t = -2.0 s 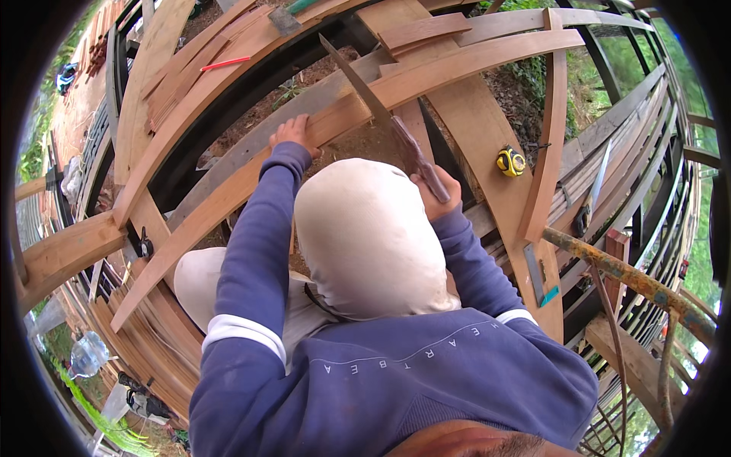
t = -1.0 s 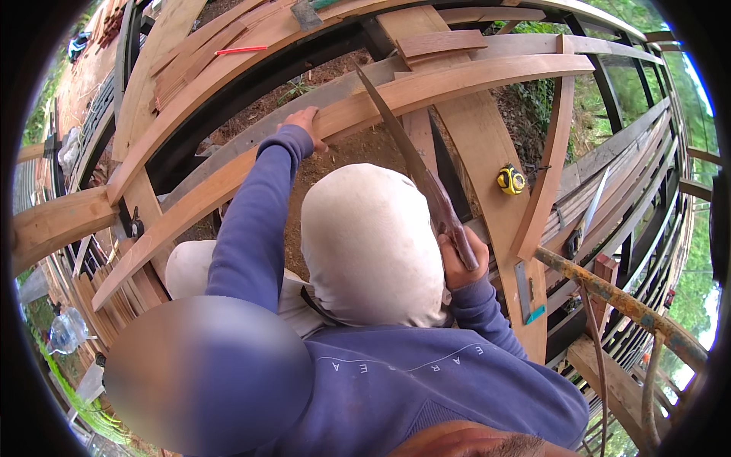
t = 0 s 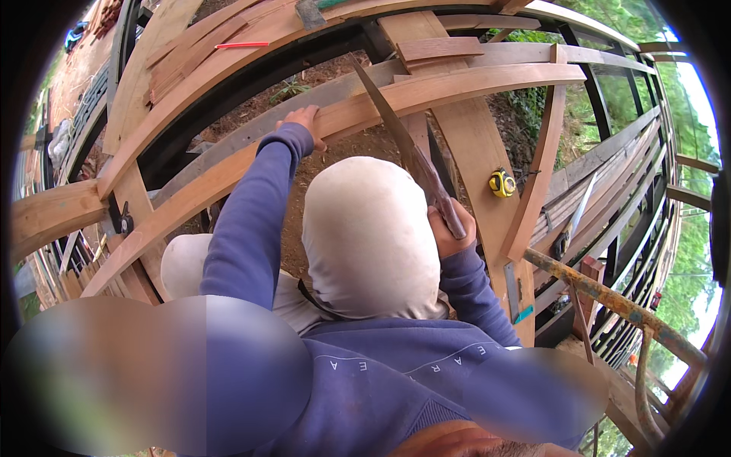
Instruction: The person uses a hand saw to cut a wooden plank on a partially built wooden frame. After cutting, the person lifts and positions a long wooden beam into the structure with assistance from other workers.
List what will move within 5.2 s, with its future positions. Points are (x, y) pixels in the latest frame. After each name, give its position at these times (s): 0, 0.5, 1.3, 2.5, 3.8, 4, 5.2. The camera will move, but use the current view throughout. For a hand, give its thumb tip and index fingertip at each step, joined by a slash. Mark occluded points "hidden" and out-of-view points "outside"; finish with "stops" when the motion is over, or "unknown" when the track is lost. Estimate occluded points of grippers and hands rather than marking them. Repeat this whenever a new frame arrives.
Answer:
hand saw with brown handle: (409, 149) (419, 167) (415, 157) (406, 142) (405, 144) (412, 160) (395, 125)
right hand: (435, 211)/(434, 209) (443, 234)/(447, 238) (441, 224)/(439, 220) (430, 203)/(431, 202) (427, 206)/(426, 199) (431, 217)/(432, 211) (412, 183)/(415, 185)

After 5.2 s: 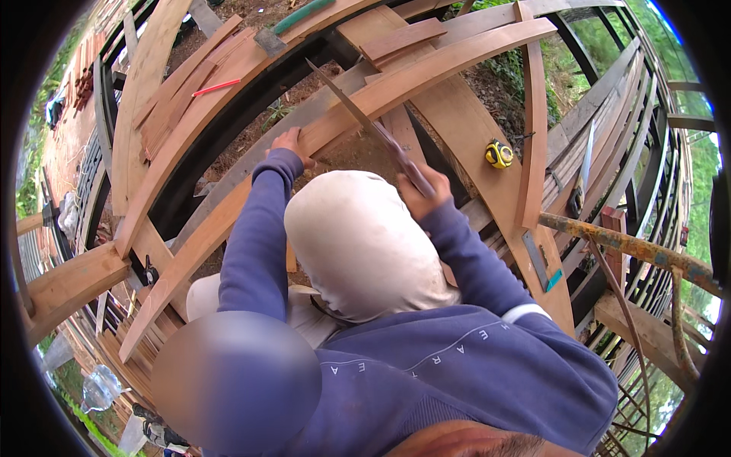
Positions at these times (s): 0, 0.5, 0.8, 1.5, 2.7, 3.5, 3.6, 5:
hand saw with brown handle: (372, 128) (378, 135) (379, 128) (448, 126) (468, 150) (607, 161) (611, 163) (397, 162)
long reddish wooden plank: (314, 136) (313, 136) (316, 136) (313, 152) (314, 127) (312, 127) (315, 127) (320, 156)
left hand: (313, 167)/(299, 132) (311, 167)/(298, 133) (313, 165)/(300, 130) (309, 177)/(289, 143) (307, 135)/(301, 133) (309, 151)/(290, 135) (309, 151)/(290, 134) (308, 182)/(294, 164)
right hand: (403, 179)/(407, 180) (411, 190)/(412, 187) (415, 188)/(417, 188) (473, 194)/(475, 194) (495, 222)/(498, 221) (631, 276)/(633, 272) (635, 279)/(636, 275) (430, 227)/(441, 230)

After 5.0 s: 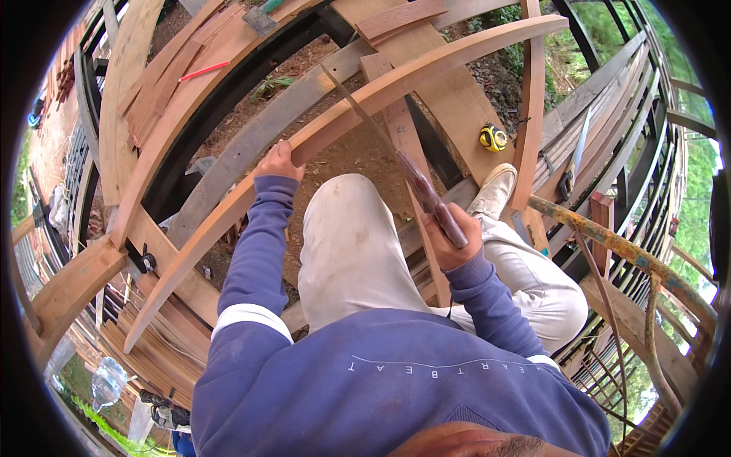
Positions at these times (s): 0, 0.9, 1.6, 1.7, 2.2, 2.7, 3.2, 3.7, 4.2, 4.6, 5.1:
hand saw with brown handle: (395, 153) (413, 173) (423, 189) (408, 174) (406, 171) (413, 179) (385, 143) (383, 133) (387, 144) (383, 139) (401, 157)
right hand: (425, 219)/(435, 222) (452, 244)/(462, 250) (452, 250)/(460, 255) (446, 242)/(454, 247) (439, 231)/(445, 231) (442, 237)/(449, 241) (421, 201)/(425, 203) (414, 190)/(419, 191) (419, 196)/(422, 196) (419, 196)/(425, 199) (433, 210)/(436, 212)

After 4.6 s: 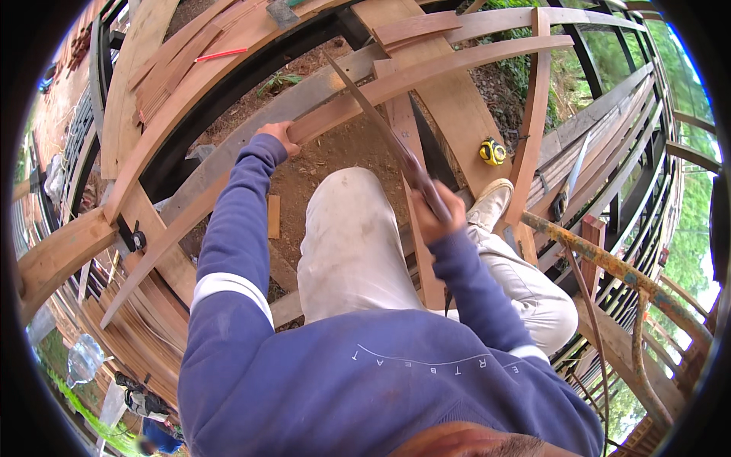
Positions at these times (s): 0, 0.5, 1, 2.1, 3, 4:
hand saw with brown handle: (389, 138) (405, 157) (395, 142) (403, 148) (396, 141) (391, 134)
right hand: (419, 197)/(424, 200) (432, 211)/(434, 214) (420, 199)/(426, 204) (433, 212)/(439, 219) (428, 206)/(432, 211) (417, 194)/(423, 198)

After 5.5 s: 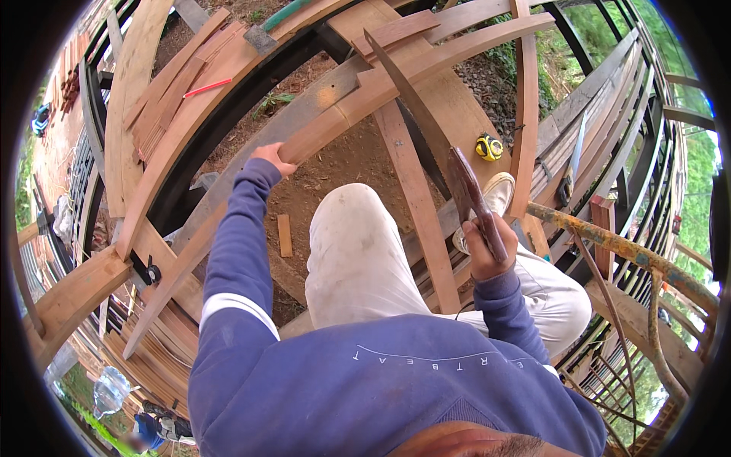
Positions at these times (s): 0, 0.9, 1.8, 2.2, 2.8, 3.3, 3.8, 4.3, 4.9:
hand saw with brown handle: (443, 143) (404, 185) (371, 142) (369, 138) (392, 172) (414, 200) (418, 202) (392, 169) (373, 140)
long reddish wooden plank: (311, 136) (319, 151) stops
left hand: (293, 167)/(285, 147) (308, 181)/(295, 151) stops
right hand: (467, 228)/(471, 229) (445, 250)/(453, 256) (404, 196)/(408, 196) (407, 198)/(410, 196) (428, 231)/(430, 228) (440, 246)/(438, 237) (445, 251)/(443, 245) (423, 213)/(422, 206) (409, 197)/(409, 194)

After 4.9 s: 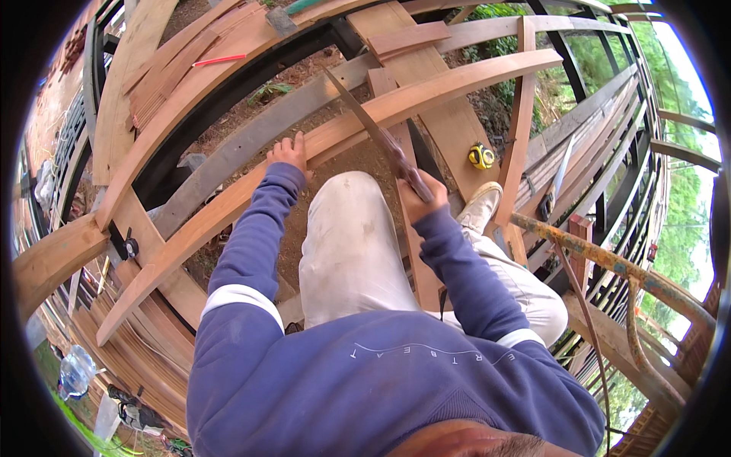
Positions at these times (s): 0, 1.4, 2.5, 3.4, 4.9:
hand saw with brown handle: (378, 134) (399, 176) (439, 131) (466, 144) (586, 256)
long reddish wooden plank: (323, 139) (323, 145) (324, 152) (327, 154) (313, 141)
left hand: (305, 173)/(298, 134) (304, 173)/(297, 137) (316, 176)/(300, 141) (312, 182)/(300, 151) (303, 165)/(289, 139)
right hand: (407, 192)/(407, 189) (430, 233)/(428, 226) (467, 220)/(470, 220) (486, 232)/(486, 229) (590, 335)/(585, 292)

